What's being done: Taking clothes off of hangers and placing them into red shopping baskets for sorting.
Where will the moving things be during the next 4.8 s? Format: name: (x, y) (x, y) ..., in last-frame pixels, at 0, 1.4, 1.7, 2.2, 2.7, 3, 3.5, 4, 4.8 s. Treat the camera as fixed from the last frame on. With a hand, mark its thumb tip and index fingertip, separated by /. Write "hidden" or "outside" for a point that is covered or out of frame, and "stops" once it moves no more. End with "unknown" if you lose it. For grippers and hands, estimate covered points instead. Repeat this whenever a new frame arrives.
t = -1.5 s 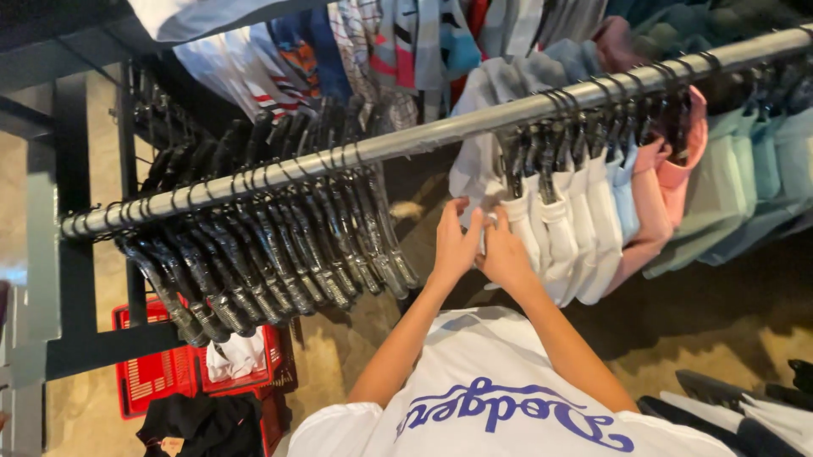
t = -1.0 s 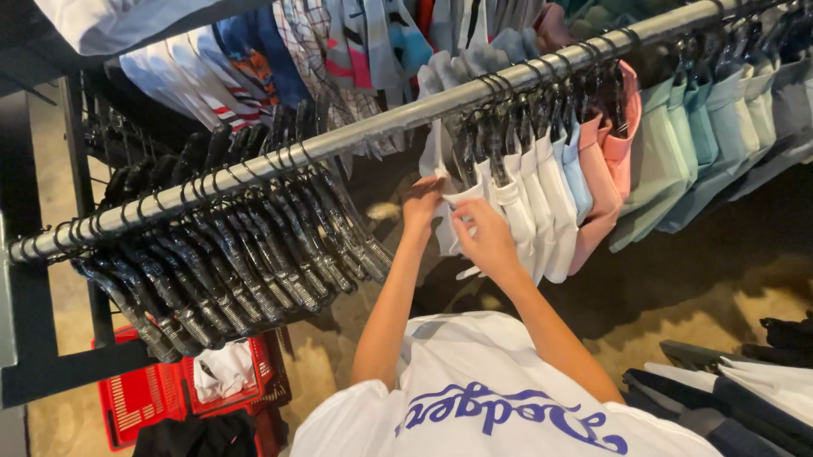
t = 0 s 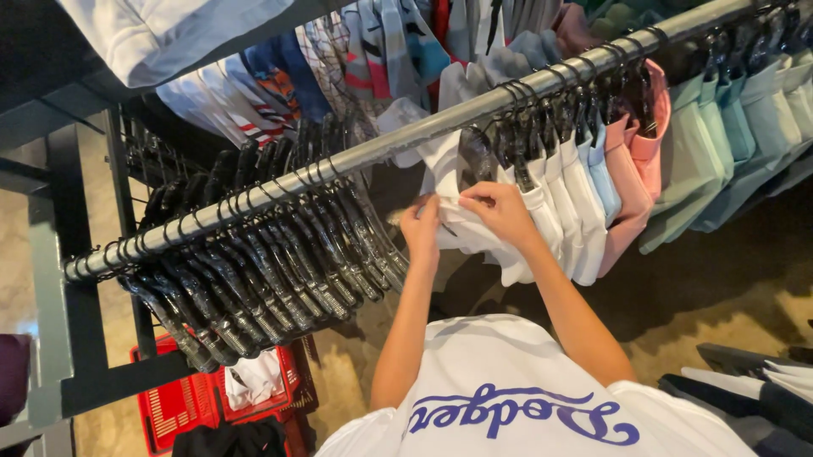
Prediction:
white polo shirt: (457, 209) (469, 258) (464, 306) (363, 346) (254, 339) (227, 345) (233, 356) (257, 362) (257, 362)
left hand: (439, 196)/(439, 195) (480, 303)/(471, 289) (435, 295)/(430, 284) (331, 399)/(329, 380) (191, 406)/(152, 399) (139, 399)/(113, 399) (150, 406)/(130, 403) (192, 403)/(186, 394) (381, 339)/(377, 312)
right hand: (461, 203)/(464, 199) (502, 279)/(488, 279) (441, 329)/(443, 338) (330, 416)/(304, 400) (196, 366)/(182, 364) (140, 384)/(127, 371) (175, 376)/(149, 342) (202, 391)/(194, 381) (386, 321)/(387, 315)

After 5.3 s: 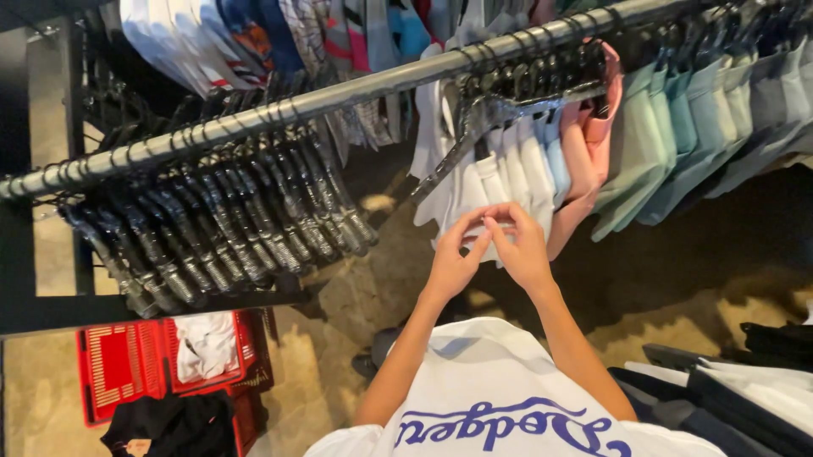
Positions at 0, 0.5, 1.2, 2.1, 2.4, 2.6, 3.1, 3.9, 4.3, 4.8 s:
white polo shirt: (442, 190) (442, 190) (442, 190) (437, 170) (428, 179) (429, 185) (434, 164) (444, 212) (457, 224) (454, 247)
black plastic hanger: (483, 114) (480, 113) (354, 160) (341, 141) stops
left hand: (488, 232)/(488, 206) (478, 173)/(448, 137) (396, 159)/(362, 134) (429, 171)/(428, 165) (420, 156)/(416, 147) (404, 149)/(401, 141) (472, 160)/(457, 129) (483, 256)/(490, 231) (469, 265)/(472, 250) (433, 214)/(427, 203)
right hand: (489, 219)/(489, 214) (497, 126)/(500, 88) (383, 169)/(380, 154) (430, 152)/(440, 140) (427, 138)/(429, 137) (434, 140)/(434, 143) (461, 193)/(468, 183) (473, 236)/(470, 220) (481, 233)/(469, 224) (486, 244)/(472, 241)

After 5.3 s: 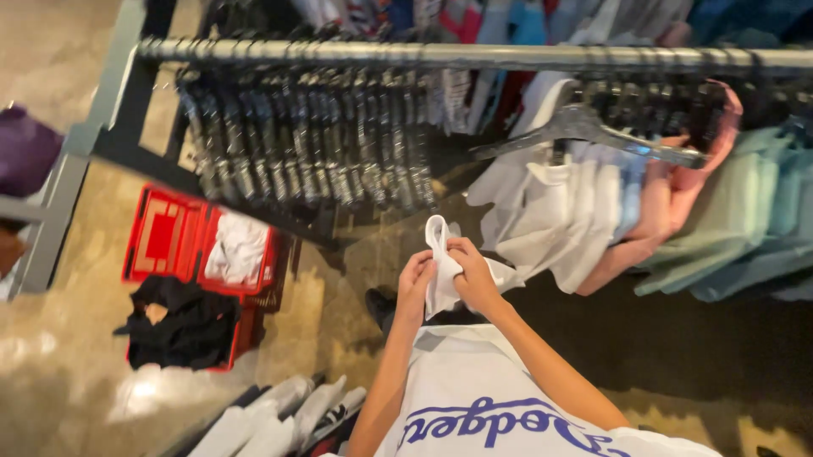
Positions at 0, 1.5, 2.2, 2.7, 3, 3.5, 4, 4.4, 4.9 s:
white polo shirt: (447, 269) (223, 250) (238, 249) stops
black plastic hanger: (575, 124) (575, 124) (575, 124) (575, 124) (575, 124) (575, 124) (575, 124) (560, 113) (506, 109)
left hand: (433, 266)/(434, 253) (139, 242)/(108, 233) (168, 267)/(146, 263) (180, 258)/(163, 252) (204, 228)/(187, 215) (339, 185)/(342, 170) (538, 179)/(535, 151) (564, 151)/(526, 115) (528, 140)/(506, 100)
right hand: (460, 272)/(442, 257) (131, 237)/(120, 222) (172, 228)/(169, 219) (203, 234)/(200, 224) (212, 224)/(207, 212) (346, 184)/(347, 173) (550, 173)/(559, 159) (577, 153)/(595, 125) (499, 146)/(508, 128)

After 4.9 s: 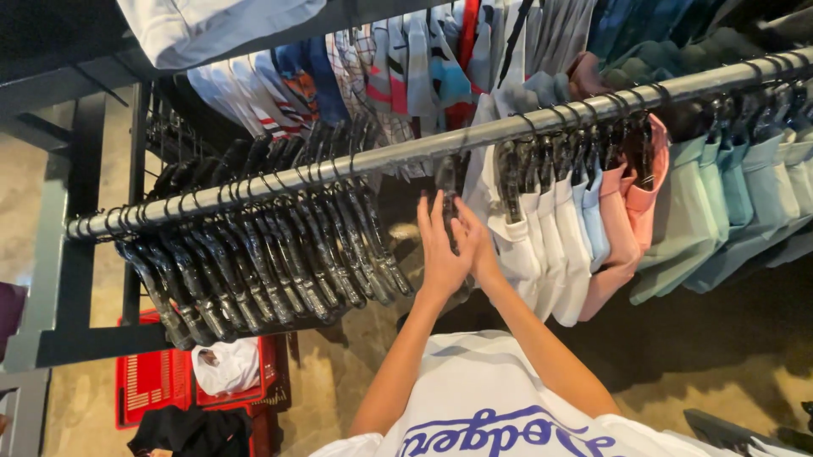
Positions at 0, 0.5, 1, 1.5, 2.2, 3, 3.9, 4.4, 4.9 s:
white polo shirt: (508, 241) (508, 241) (490, 223) (492, 213) (492, 213) (492, 213) (497, 222) (480, 203) (486, 212)
black plastic hanger: (448, 190) (398, 194) stops
left hand: (476, 228)/(444, 194) (462, 234)/(451, 214) (492, 217)/(492, 213) (438, 242)/(443, 260) (417, 263)/(415, 288) (502, 222)/(487, 236) (476, 216)/(477, 211) (478, 199)/(476, 196) (478, 191)/(469, 173)
right hand: (453, 224)/(458, 202) (448, 237)/(448, 223) (490, 267)/(490, 238) (451, 232)/(483, 238) (427, 240)/(459, 233) (526, 219)/(548, 244) (479, 204)/(483, 194) (489, 188)/(491, 192) (507, 216)/(534, 201)

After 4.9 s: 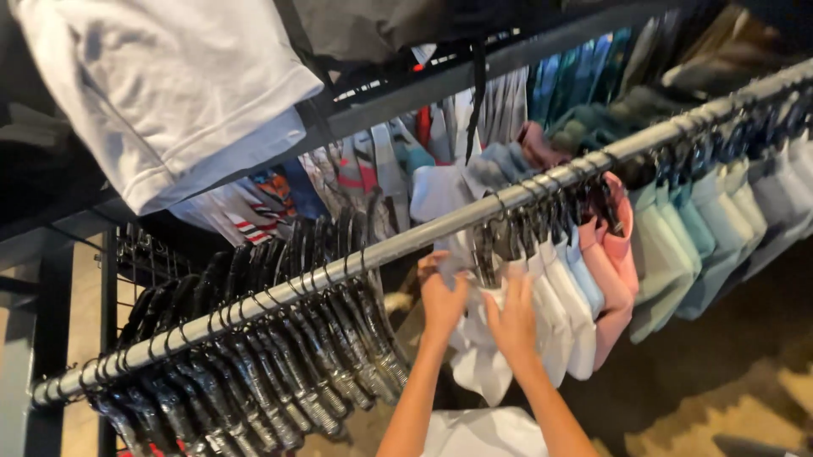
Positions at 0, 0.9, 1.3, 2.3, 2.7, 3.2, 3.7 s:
white polo shirt: (467, 292) (504, 332) (524, 389) outside outside outside outside
left hand: (454, 271)/(441, 256) (565, 368)/(551, 364) (512, 392)/(508, 372) outside outside outside outside
right hand: (489, 292)/(510, 272) (547, 361)/(554, 359) (526, 369)/(532, 366) outside outside outside outside

